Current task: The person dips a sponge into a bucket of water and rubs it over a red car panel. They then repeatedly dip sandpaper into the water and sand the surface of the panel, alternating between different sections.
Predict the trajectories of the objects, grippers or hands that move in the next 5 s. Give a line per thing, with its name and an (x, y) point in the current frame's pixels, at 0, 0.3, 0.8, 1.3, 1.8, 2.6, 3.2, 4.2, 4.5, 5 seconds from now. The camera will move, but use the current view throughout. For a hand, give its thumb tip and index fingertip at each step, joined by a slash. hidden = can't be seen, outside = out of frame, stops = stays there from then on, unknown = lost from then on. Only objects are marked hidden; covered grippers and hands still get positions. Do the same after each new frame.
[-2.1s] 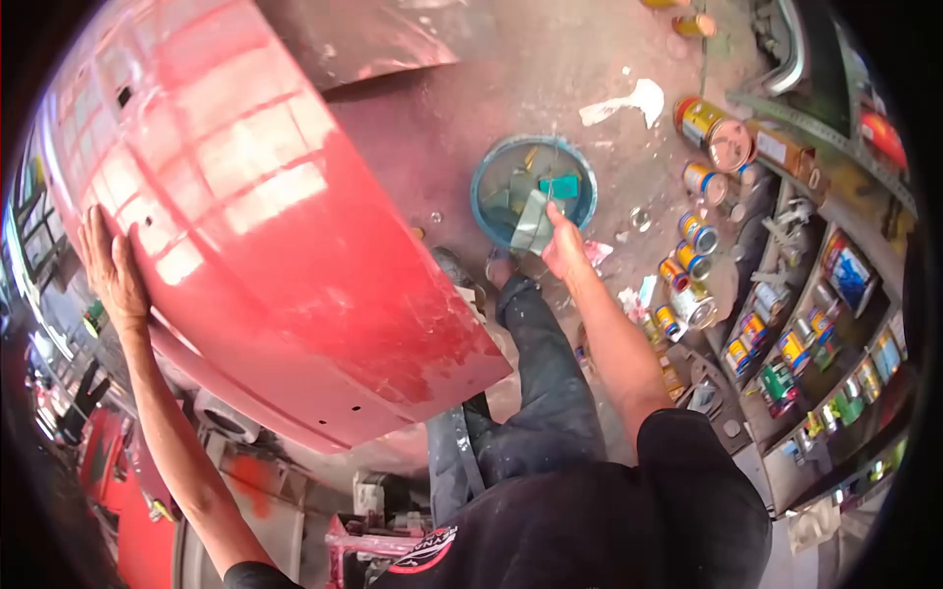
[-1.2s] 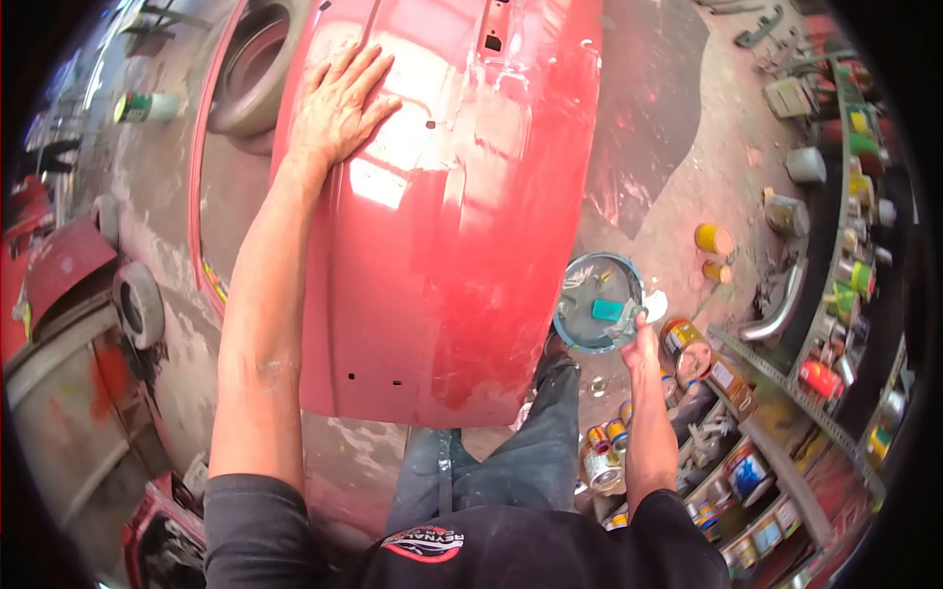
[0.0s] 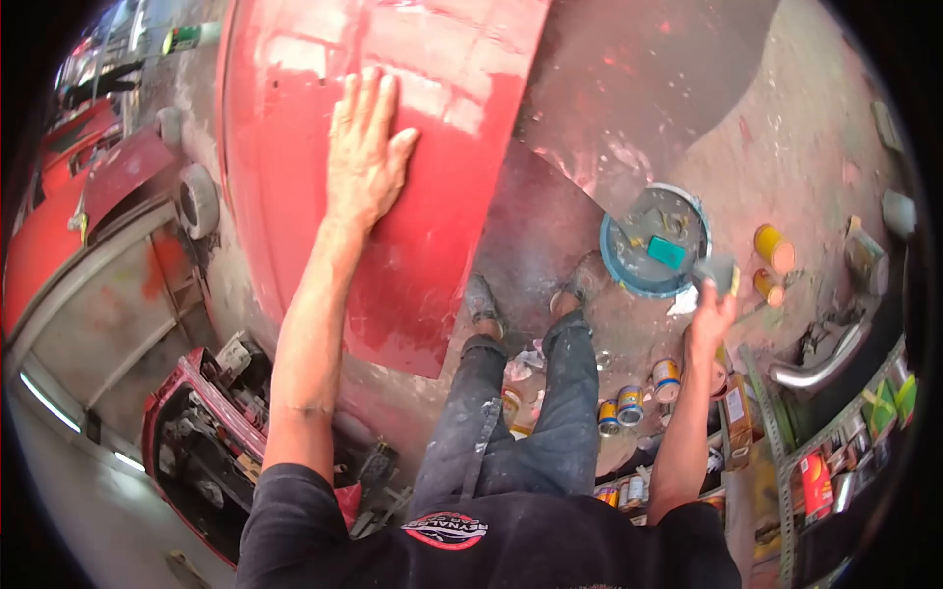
folded grey and yellow sandpaper: (715, 275) (649, 239) (661, 226) (648, 232) (478, 185) (425, 177) (431, 160) (430, 93) (430, 43) (427, 47)
left hand: (409, 126)/(392, 77) (415, 124)/(402, 74) (431, 131)/(398, 76) (429, 128)/(404, 76) (481, 162)/(480, 105) (309, 60)/(288, 24) (307, 65)/(283, 31) (313, 61)/(289, 25) stops
right hand: (708, 274)/(702, 279) (651, 239)/(657, 239) (654, 225)/(653, 224) (647, 241)/(642, 235) (486, 200)/(474, 174) (437, 199)/(448, 138) (460, 175)/(441, 120) (446, 107)/(443, 50) (446, 58)/(449, 6) (432, 61)/(446, 8)

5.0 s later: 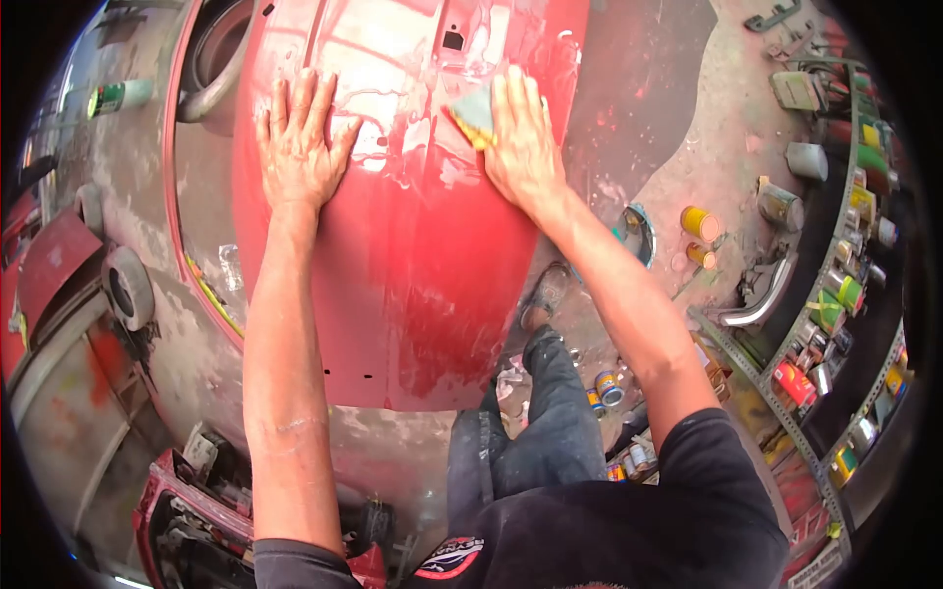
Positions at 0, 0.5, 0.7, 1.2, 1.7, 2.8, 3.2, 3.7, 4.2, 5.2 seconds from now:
folded grey and yellow sandpaper: (480, 113) (490, 102) (495, 80) (502, 26) (506, 22) (503, 72) (502, 40) (505, 65) (499, 95) (524, 53)
right hand: (484, 126)/(501, 79) (499, 115)/(509, 69) (501, 95)/(511, 48) (488, 30)/(494, 11) (505, 28)/outside (488, 82)/(518, 41) (491, 49)/(514, 13) (500, 69)/(513, 36) (491, 99)/(507, 59) (505, 68)/(535, 32)

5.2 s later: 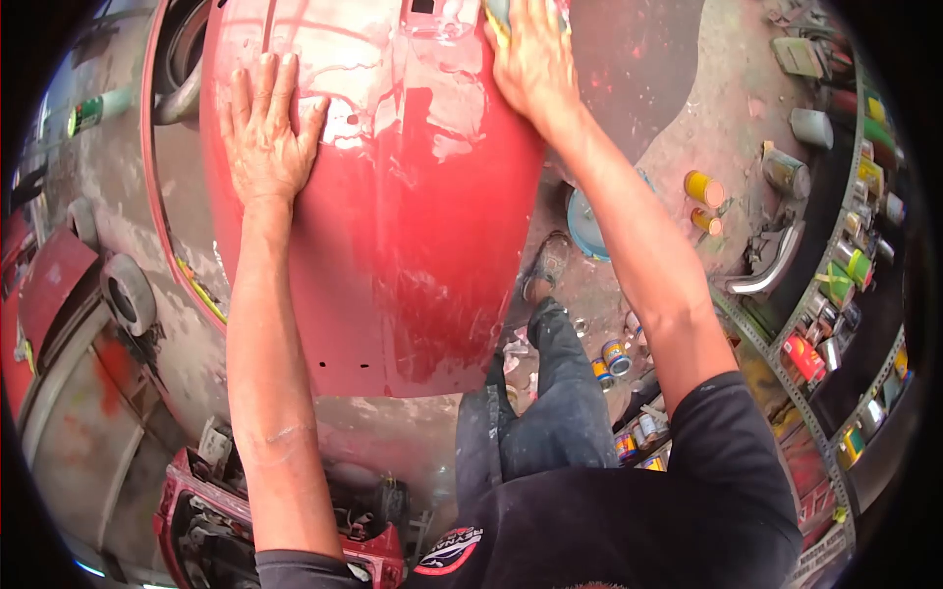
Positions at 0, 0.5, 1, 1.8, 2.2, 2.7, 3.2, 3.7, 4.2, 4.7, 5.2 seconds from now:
folded grey and yellow sandpaper: (504, 13) (521, 18) (520, 65) (513, 107) (510, 127) (454, 100) (432, 87) (487, 98) outside outside outside
right hand: (484, 31)/outside (503, 32)/(531, 2) (506, 67)/(533, 39) outside (497, 145)/(527, 97) (461, 121)/(457, 62) (444, 110)/(428, 58) (479, 116)/(493, 66) (481, 13)/outside outside outside

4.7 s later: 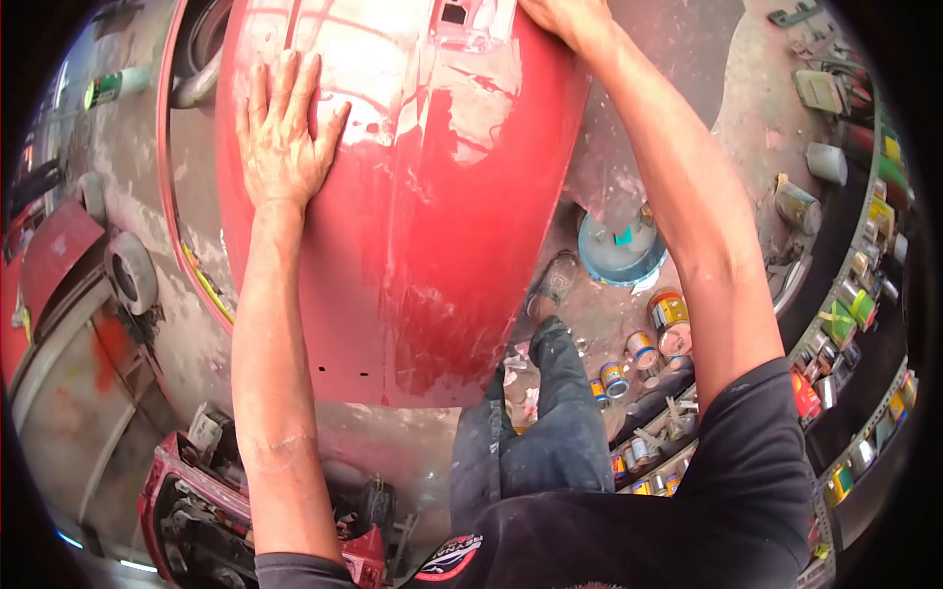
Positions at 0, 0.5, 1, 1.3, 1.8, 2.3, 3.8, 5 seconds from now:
folded grey and yellow sandpaper: (521, 14) (528, 13) (545, 24) (552, 30) (563, 40) (565, 50) hidden (536, 99)
right hand: outside (532, 6)/outside (535, 29)/outside outside (543, 51)/(579, 19) (552, 65)/(581, 28) outside (532, 121)/(540, 83)

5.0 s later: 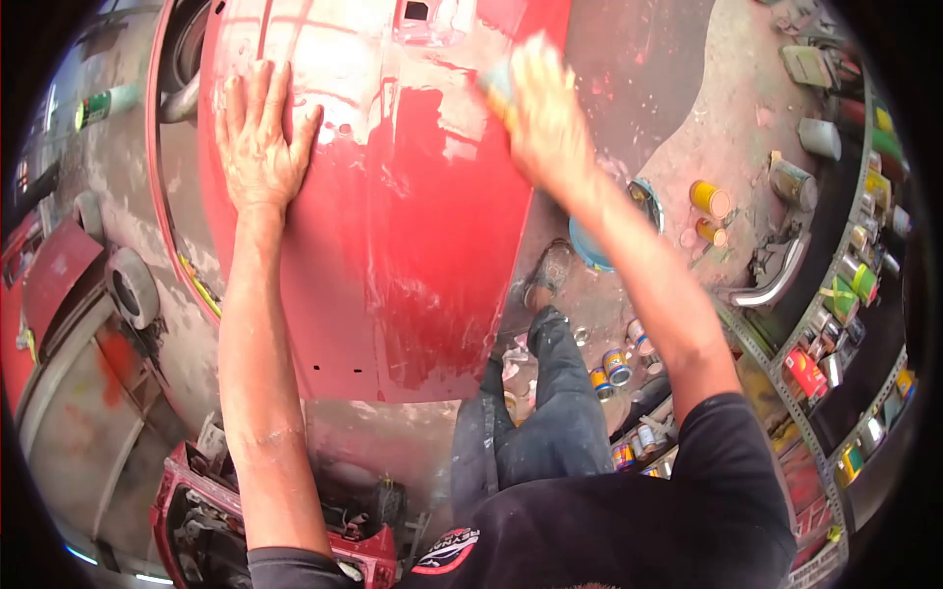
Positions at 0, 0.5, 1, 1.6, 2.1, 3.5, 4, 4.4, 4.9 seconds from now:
folded grey and yellow sandpaper: (504, 85) (483, 76) (436, 93) (442, 156) (448, 266) (446, 222) (479, 89) (488, 29) outside
right hand: (502, 108)/(506, 69) (491, 98)/(483, 53) (452, 113)/(418, 70) (448, 185)/(438, 130) (464, 275)/(443, 244) (458, 229)/(442, 190) (477, 105)/(497, 54) (479, 42)/outside outside

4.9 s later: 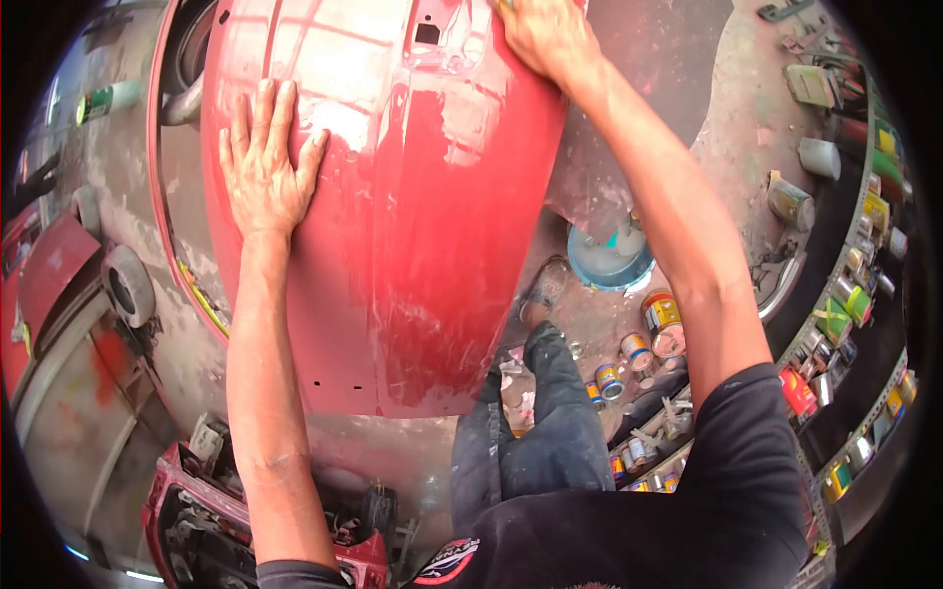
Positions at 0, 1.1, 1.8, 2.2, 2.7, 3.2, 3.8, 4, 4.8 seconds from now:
folded grey and yellow sandpaper: (505, 6) (516, 57) (539, 29) (544, 39) (540, 48) (531, 70) (520, 98) (516, 108) (474, 80)
right hand: outside (511, 54)/(509, 16) (520, 43)/(549, 5) (525, 57)/(551, 20) (535, 41)/(533, 20) outside outside (508, 109)/(522, 66) (473, 94)/(476, 63)

